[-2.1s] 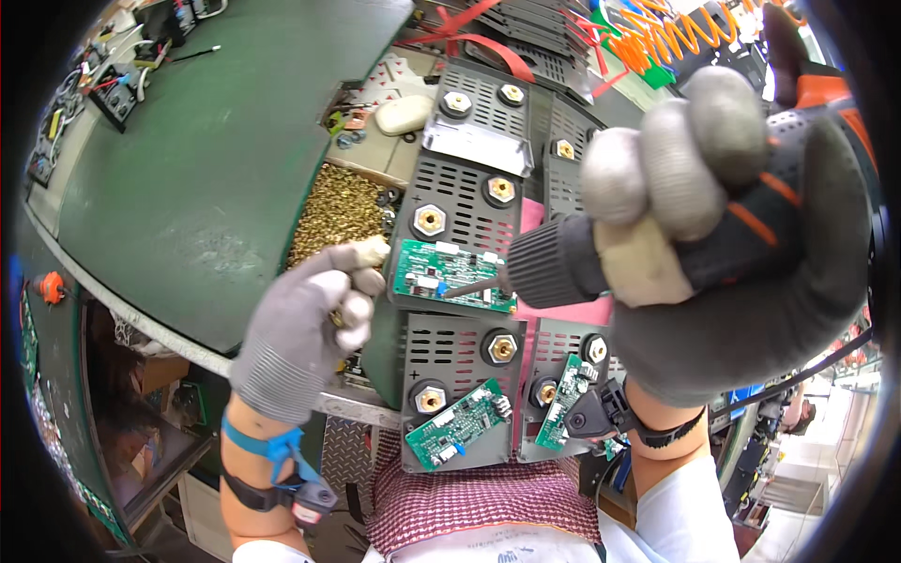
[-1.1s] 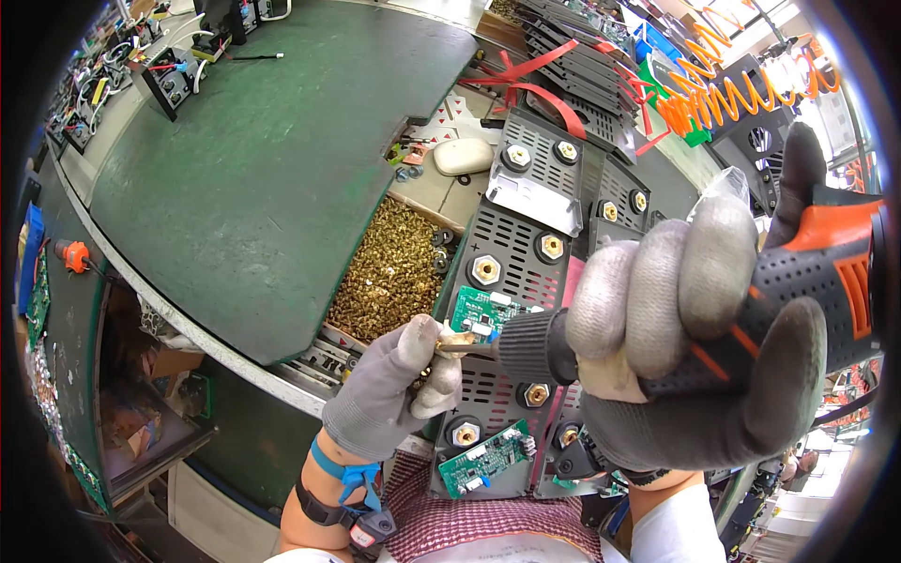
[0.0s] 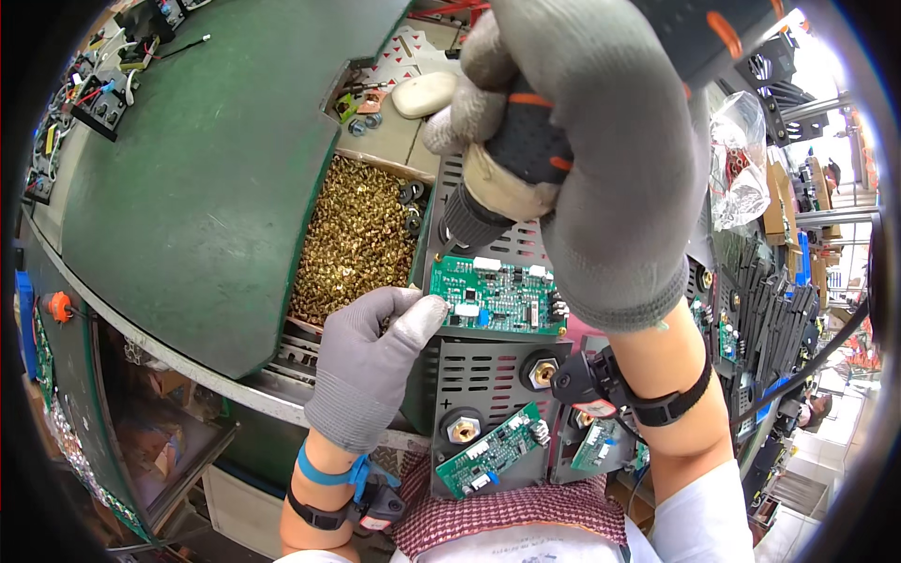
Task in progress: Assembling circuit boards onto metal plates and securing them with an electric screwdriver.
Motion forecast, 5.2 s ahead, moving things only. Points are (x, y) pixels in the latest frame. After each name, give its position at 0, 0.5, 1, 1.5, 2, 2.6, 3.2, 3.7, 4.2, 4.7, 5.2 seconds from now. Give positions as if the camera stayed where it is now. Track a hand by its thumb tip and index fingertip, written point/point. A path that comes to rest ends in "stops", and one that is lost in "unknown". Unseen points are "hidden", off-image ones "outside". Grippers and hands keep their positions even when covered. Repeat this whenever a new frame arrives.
orange and black electric screwdriver: (563, 120) (533, 119) (782, 382) (768, 499) (755, 447) (585, 227) (572, 214) hidden outside outside outside
left hand: (439, 306)/(435, 309) (437, 305)/(433, 308) (356, 320)/(376, 290) (352, 338)/(412, 367) (350, 337)/(426, 344) (429, 327)/(429, 314) (428, 318)/(430, 312) (353, 352)/(379, 330) (537, 520)/(525, 524) (514, 528)/(525, 509) (517, 500)/(541, 504)
right hand: (543, 37)/(464, 47) (496, 71)/(463, 43) (768, 301)/(829, 312) unknown

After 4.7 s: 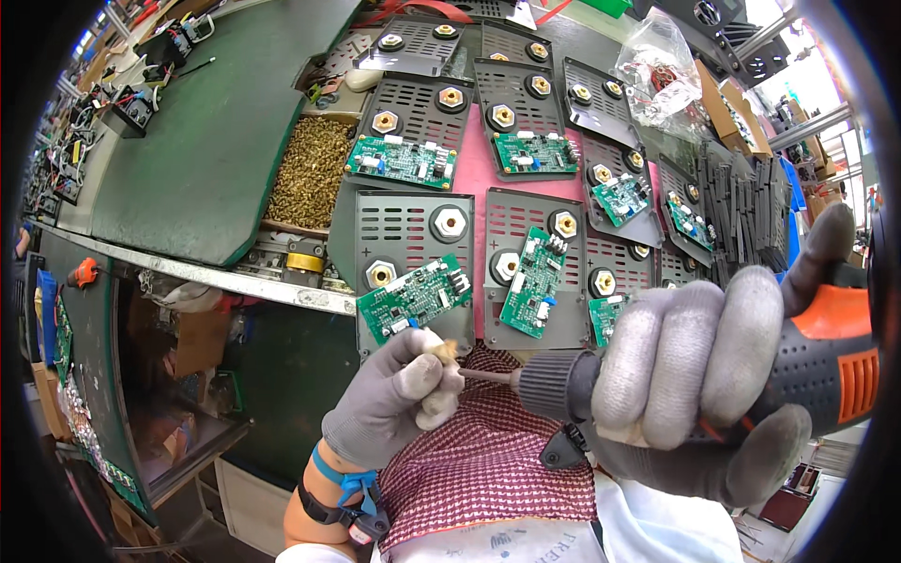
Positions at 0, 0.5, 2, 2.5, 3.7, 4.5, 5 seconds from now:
orange and black electric screwdriver: (746, 383) (690, 287) (609, 259) (589, 272) (567, 331) (389, 323) (393, 320)
green circuit board: (414, 298) (414, 298) (424, 334) (418, 332) (409, 326) stops
left hand: (420, 358)/(440, 349) (414, 313)/(452, 335) (419, 376)/(419, 314) (414, 376)/(417, 315) (304, 361)/(327, 342) (313, 330)/(362, 354) (314, 326)/(361, 343)
right hand: (805, 414)/(772, 269) (798, 307)/(708, 319) (632, 290)/(620, 208) (605, 280)/(589, 252) (567, 397)/(566, 351) (323, 427)/(426, 362) (322, 408)/(434, 357)

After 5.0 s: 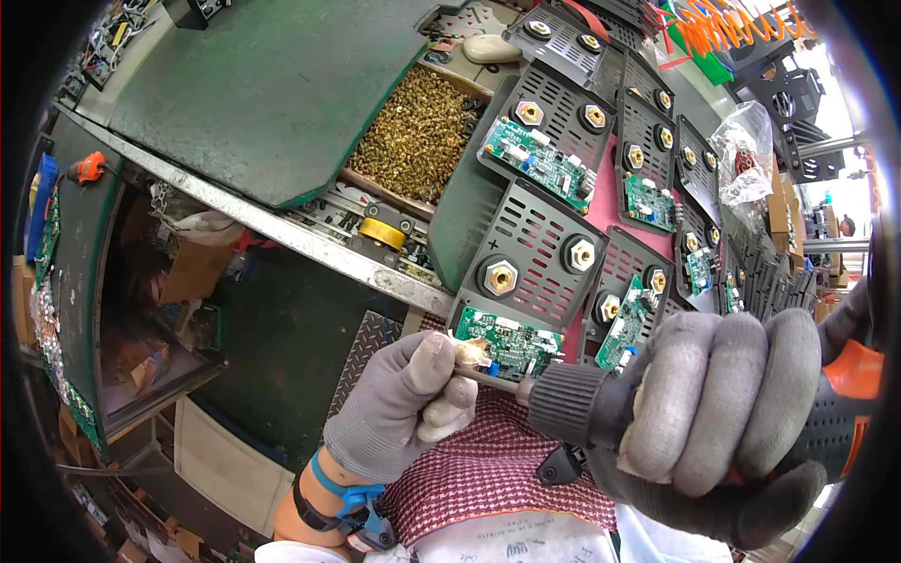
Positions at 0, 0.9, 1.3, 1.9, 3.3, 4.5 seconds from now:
orange and black electric screwdriver: (746, 419) (740, 350) (731, 341) (669, 290) (736, 337) (722, 420)
green circuit board: (507, 345) (507, 345) (501, 343) (505, 335) (515, 316) (515, 316)
left hand: (425, 332)/(473, 362) (460, 382)/(470, 276) (445, 360)/(466, 295) (470, 363)/(446, 336) (422, 327)/(425, 323) (418, 325)/(452, 362)
right hand: (806, 487)/(750, 444) (799, 377)/(747, 351) (799, 365)/(737, 344) (756, 252)/(663, 256) (834, 348)/(778, 335) (778, 485)/(724, 421)

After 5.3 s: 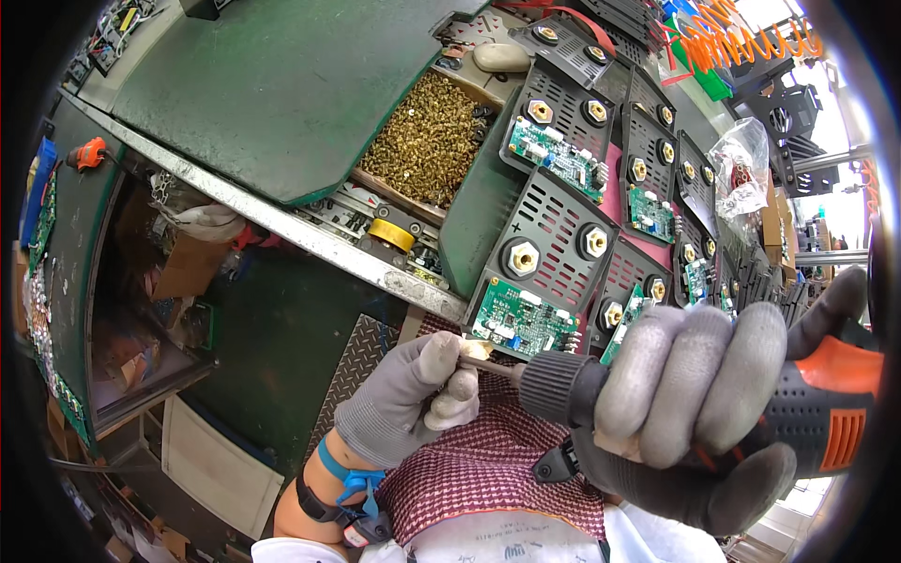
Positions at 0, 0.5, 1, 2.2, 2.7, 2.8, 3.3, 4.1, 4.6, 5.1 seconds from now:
orange and black electric screwdriver: (732, 405) (722, 382) (674, 305) (768, 415) (768, 431) (765, 427) (761, 416) (732, 400) (753, 417) (804, 408)
left hand: (436, 332)/(472, 369) (446, 330)/(474, 352) (502, 354)/(479, 343) (503, 390)/(516, 381) (552, 363)/(554, 397) (555, 368)/(558, 402) (553, 359)/(559, 387) (534, 365)/(541, 375) (529, 384)/(531, 395) (657, 370)/(641, 365)
right hand: (792, 436)/(737, 395) (818, 424)/(767, 365) (737, 298)/(662, 295) (801, 434)/(834, 310) (793, 433)/(802, 339) (789, 423)/(792, 337) (767, 412)/(740, 403) (717, 405)/(703, 392) (746, 430)/(732, 413) (838, 415)/(814, 411)

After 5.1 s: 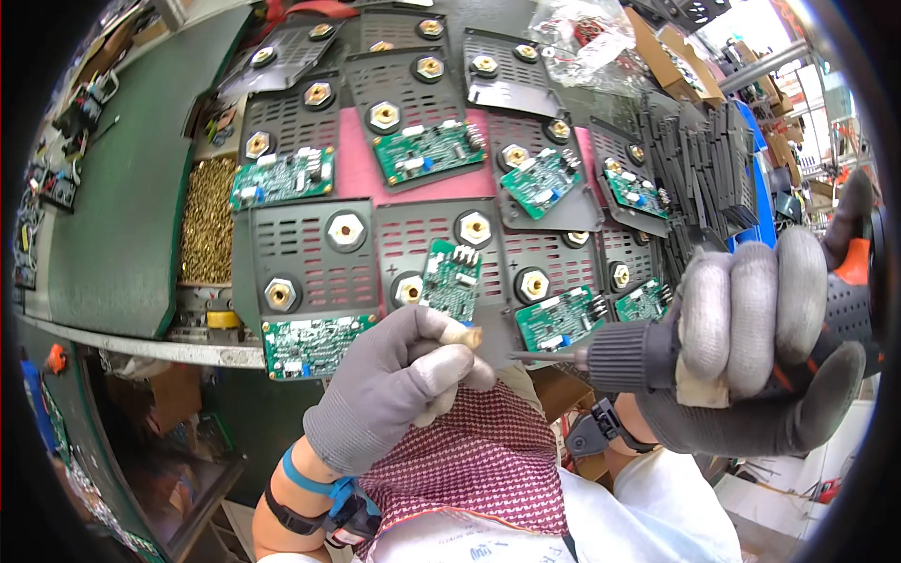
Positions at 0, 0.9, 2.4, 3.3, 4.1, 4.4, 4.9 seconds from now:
orange and black electric screwdriver: (753, 352) (768, 306) (760, 266) (677, 227) (671, 261) (661, 266) (655, 291)
green circuit board: (450, 289) (450, 289) (450, 296) (473, 356) (462, 355) stops
left hand: (464, 345)/(462, 339) (448, 302)/(477, 342) (509, 318)/(432, 273) (466, 386)/(467, 315) (454, 389)/(457, 326) (450, 384)/(455, 322) (454, 383)/(459, 317)
right hand: (848, 362)/(787, 342) (848, 314)/(800, 257) (822, 281)/(798, 214) (671, 232)/(644, 194) (673, 276)/(667, 202) (664, 285)/(664, 198) (656, 313)/(668, 191)

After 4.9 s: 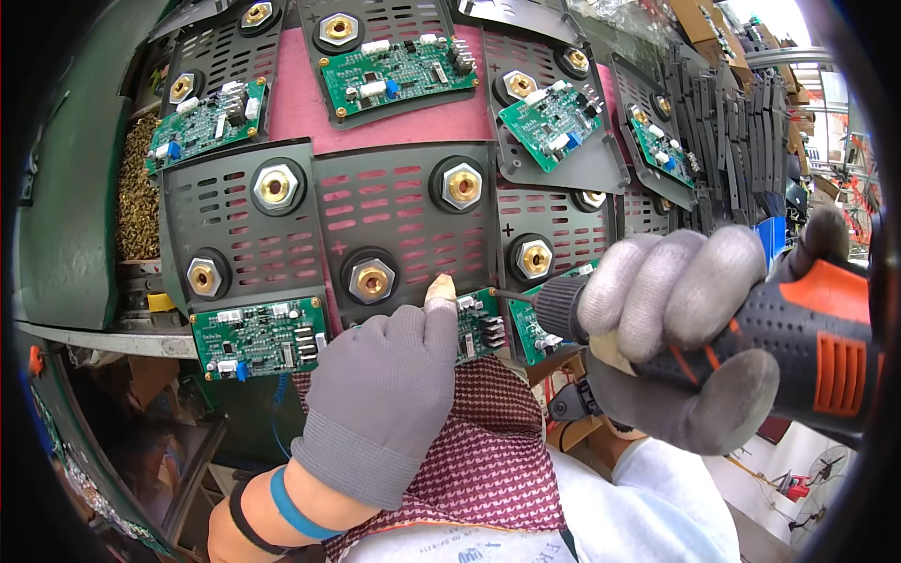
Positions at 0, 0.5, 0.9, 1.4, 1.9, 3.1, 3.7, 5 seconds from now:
orange and black electric screwdriver: (732, 335) (766, 363) (742, 441) outside outside (594, 469) (408, 458) outside
left hand: (427, 372)/(433, 294) (433, 377)/(430, 296) (268, 396)/(296, 357) (292, 380)/(358, 400) (290, 377)/(356, 378) (418, 388)/(400, 389) (410, 380)/(398, 384) (309, 380)/(370, 404)
right hand: (732, 377)/(763, 179) (818, 425)/(847, 178) unknown

